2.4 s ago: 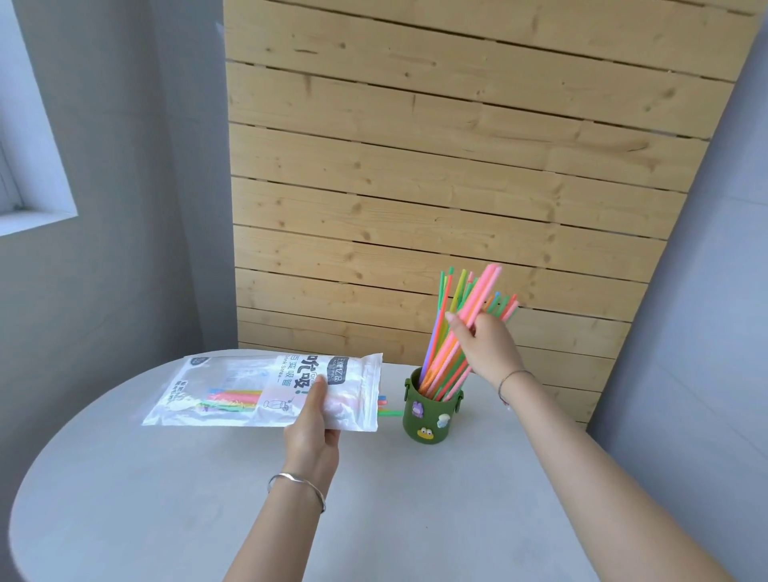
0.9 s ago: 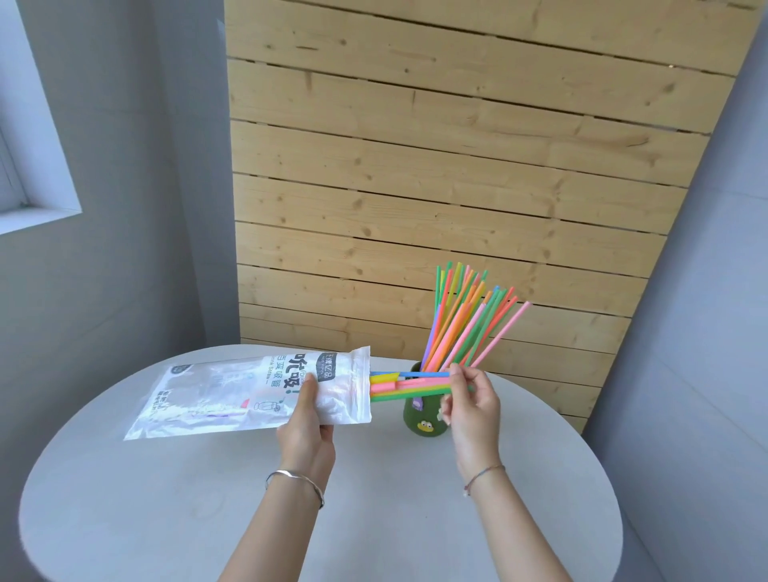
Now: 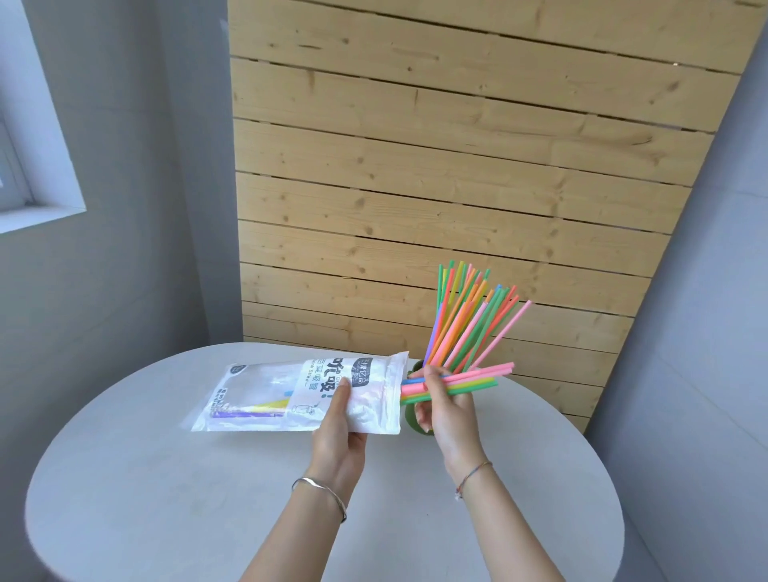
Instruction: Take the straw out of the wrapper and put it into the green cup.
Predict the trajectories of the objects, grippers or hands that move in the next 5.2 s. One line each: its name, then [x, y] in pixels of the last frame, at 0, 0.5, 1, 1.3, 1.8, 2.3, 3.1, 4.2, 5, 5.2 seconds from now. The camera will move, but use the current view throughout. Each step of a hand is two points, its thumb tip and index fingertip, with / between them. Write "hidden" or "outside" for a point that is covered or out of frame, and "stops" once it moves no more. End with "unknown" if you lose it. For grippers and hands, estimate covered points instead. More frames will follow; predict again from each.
white plastic straw wrapper: [302, 394] [290, 392] [274, 397] [276, 391] [277, 387] [278, 386] [273, 390] [286, 383] [332, 293] [337, 294]
bunch of long blue, pink and green straws: [406, 389] [440, 384] [483, 343] [528, 290] [467, 323] [455, 332] [451, 326] hidden hidden hidden
bunch of thick yellow, pink and purple straws: [282, 408] [269, 410] [256, 410] [251, 405] [254, 401] [255, 399] [251, 402] [267, 394] [327, 309] [369, 379]
left hand: [350, 378]/[352, 378] [341, 373]/[342, 373] [327, 371]/[325, 369] [331, 371]/[329, 368] [333, 367]/[329, 364] [334, 367]/[330, 363] [328, 367]/[325, 362] [341, 363]/[337, 360] [386, 366]/[377, 358] [386, 370]/[377, 353]
right hand: [426, 368]/[416, 380] [425, 368]/[423, 373] [482, 312]/[462, 340] [522, 264]/[500, 296] [442, 321]/[453, 346] [443, 309]/[453, 336] [417, 322]/[475, 298] [438, 357]/[486, 330] [418, 408]/[390, 402] [397, 415]/[385, 411]

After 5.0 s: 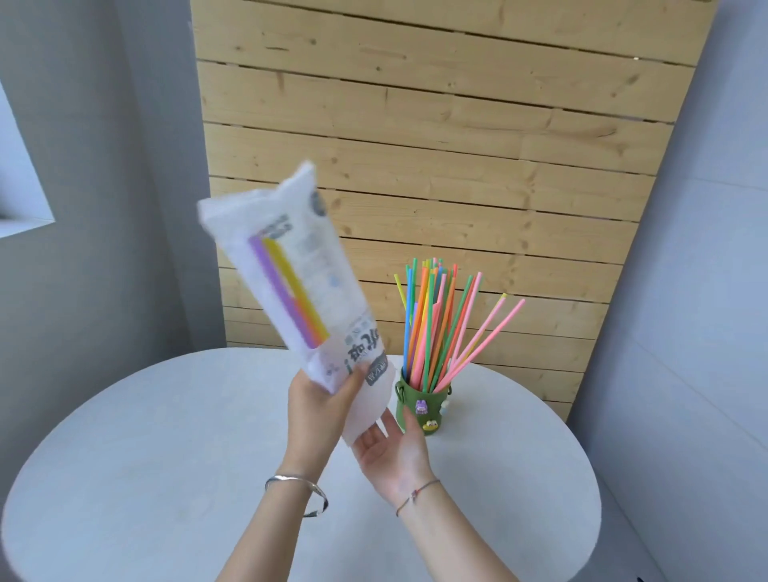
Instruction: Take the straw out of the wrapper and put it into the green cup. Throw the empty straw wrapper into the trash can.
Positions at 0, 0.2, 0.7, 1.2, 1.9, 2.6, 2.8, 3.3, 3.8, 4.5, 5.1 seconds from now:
white plastic straw wrapper: [307, 294] [312, 295] [204, 332] [257, 390] [257, 382] [255, 378] [249, 365] [306, 337] [316, 341] [659, 365] outside
bunch of thick yellow, pink and purple straws: [300, 310] [344, 376] [337, 389] [467, 351] [444, 347] [429, 354] stops
left hand: [364, 363]/[355, 355] [363, 367]/[355, 351] [293, 347]/[284, 348] [318, 371]/[315, 377] [313, 363]/[308, 367] [311, 361]/[310, 363] [316, 358]/[322, 365] [301, 343]/[319, 348] [309, 370]/[317, 369] [516, 437]/[520, 420] [633, 551]/[619, 522]
right hand: [399, 402]/[372, 398] [379, 410]/[366, 407] [381, 388]/[389, 392] [492, 322]/[469, 341] [432, 313]/[437, 317] [423, 317]/[430, 302] [400, 341]/[408, 344] [407, 375]/[400, 381] [402, 377]/[419, 359] [718, 453]/[730, 461] outside

